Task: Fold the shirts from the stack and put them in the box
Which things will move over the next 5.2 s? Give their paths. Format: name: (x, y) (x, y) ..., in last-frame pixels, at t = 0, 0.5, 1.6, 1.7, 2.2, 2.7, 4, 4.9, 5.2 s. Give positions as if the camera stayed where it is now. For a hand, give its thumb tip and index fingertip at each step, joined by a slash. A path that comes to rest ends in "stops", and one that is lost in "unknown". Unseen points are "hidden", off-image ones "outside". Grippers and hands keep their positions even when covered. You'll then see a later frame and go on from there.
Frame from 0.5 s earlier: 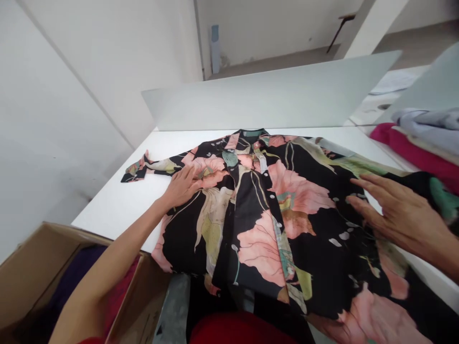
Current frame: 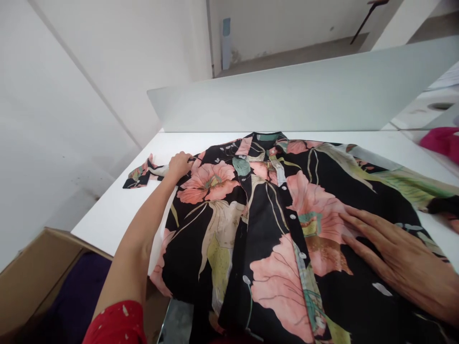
black floral button-up shirt: (269, 225) (264, 216) (264, 212) (268, 216) (268, 219) stops
left hand: (190, 160)/(191, 159) (187, 155)/(186, 157) (206, 167)/(210, 159) (202, 165)/(204, 155) (176, 185)/(170, 194) (167, 189)/(167, 190) (239, 206)/(237, 195) (237, 192)/(236, 187) (261, 188)/(255, 184)

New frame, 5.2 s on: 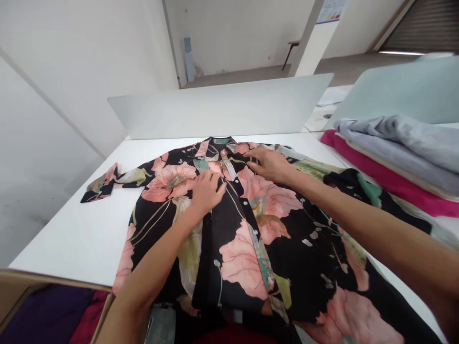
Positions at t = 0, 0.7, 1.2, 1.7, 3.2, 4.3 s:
black floral button-up shirt: (229, 210) (228, 204) (227, 205) (228, 203) (246, 210) (232, 212)
left hand: (224, 184)/(220, 181) (261, 259)/(269, 249) (271, 261)/(268, 263) (262, 229)/(262, 232) (273, 292)/(267, 272) (269, 265)/(249, 254)
right hand: (248, 162)/(240, 157) (230, 148)/(226, 151) (225, 152)/(223, 154) (228, 150)/(226, 145) (360, 225)/(357, 226) (318, 193)/(310, 190)

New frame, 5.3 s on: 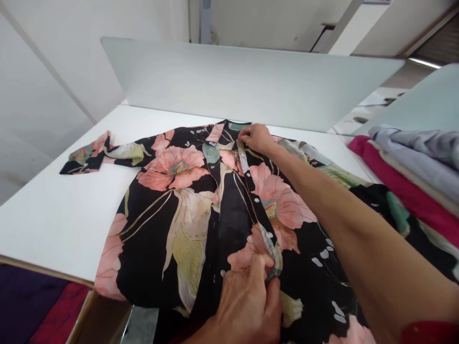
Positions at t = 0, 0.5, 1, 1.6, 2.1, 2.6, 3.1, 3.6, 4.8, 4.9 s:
black floral button-up shirt: (237, 208) (233, 207) (232, 207) (244, 212) (250, 225) (246, 235) (239, 220) (236, 212) (233, 203) (232, 204)
left hand: (270, 282)/(272, 270) (251, 273)/(256, 256) (255, 286)/(246, 246) (252, 281)/(254, 251) (258, 295)/(262, 264) (252, 309)/(263, 277) (245, 286)/(242, 258) (264, 282)/(257, 252) (251, 275)/(253, 256) (258, 278)/(254, 256)
right hand: (243, 139)/(238, 140) (237, 139)/(232, 141) (255, 139)/(250, 132) (342, 226)/(328, 209) (333, 290)/(312, 263) (320, 298)/(300, 273) (310, 286)/(294, 276) (293, 245)/(278, 238) (236, 143)/(231, 141) (235, 142)/(231, 137)

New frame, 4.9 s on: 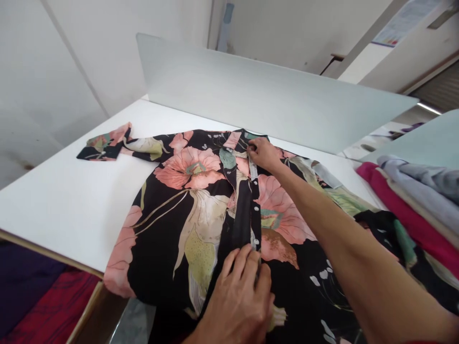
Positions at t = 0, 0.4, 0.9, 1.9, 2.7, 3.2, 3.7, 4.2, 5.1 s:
black floral button-up shirt: (244, 210) (244, 212) (244, 212) (246, 210) (246, 209) (246, 210) (251, 210) (254, 211) (255, 211)
left hand: (272, 289)/(269, 265) (235, 282)/(233, 264) (214, 277)/(222, 274) (213, 271)/(221, 268) (219, 285)/(220, 276) (216, 279)/(222, 280) (237, 286)/(246, 302) (262, 299)/(267, 314) (255, 289)/(258, 303)
right hand: (250, 150)/(247, 144) (227, 146)/(232, 144) (241, 129)/(241, 137) (251, 138)/(251, 138) (267, 144)/(265, 142) (254, 150)/(254, 151) (256, 150)/(254, 149) (256, 148)/(257, 146) (263, 143)/(262, 144)

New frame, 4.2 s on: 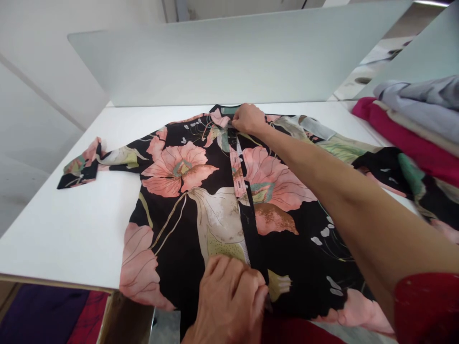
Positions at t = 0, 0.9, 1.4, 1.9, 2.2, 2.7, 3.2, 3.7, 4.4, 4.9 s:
left hand: (254, 279)/(261, 292) (252, 269)/(258, 281) (250, 269)/(255, 282) (239, 274)/(250, 286) (256, 269)/(262, 285) (257, 270)/(262, 282) (258, 268)/(260, 281) (258, 266)/(258, 280) stops
right hand: (234, 124)/(235, 122) (240, 117)/(239, 119) (232, 123)/(230, 123) (217, 112)/(214, 113) (232, 122)/(228, 122) (230, 124)/(226, 123) (239, 136)/(232, 138) (231, 152)/(246, 160) (237, 155)/(240, 159) (239, 154)/(233, 150)

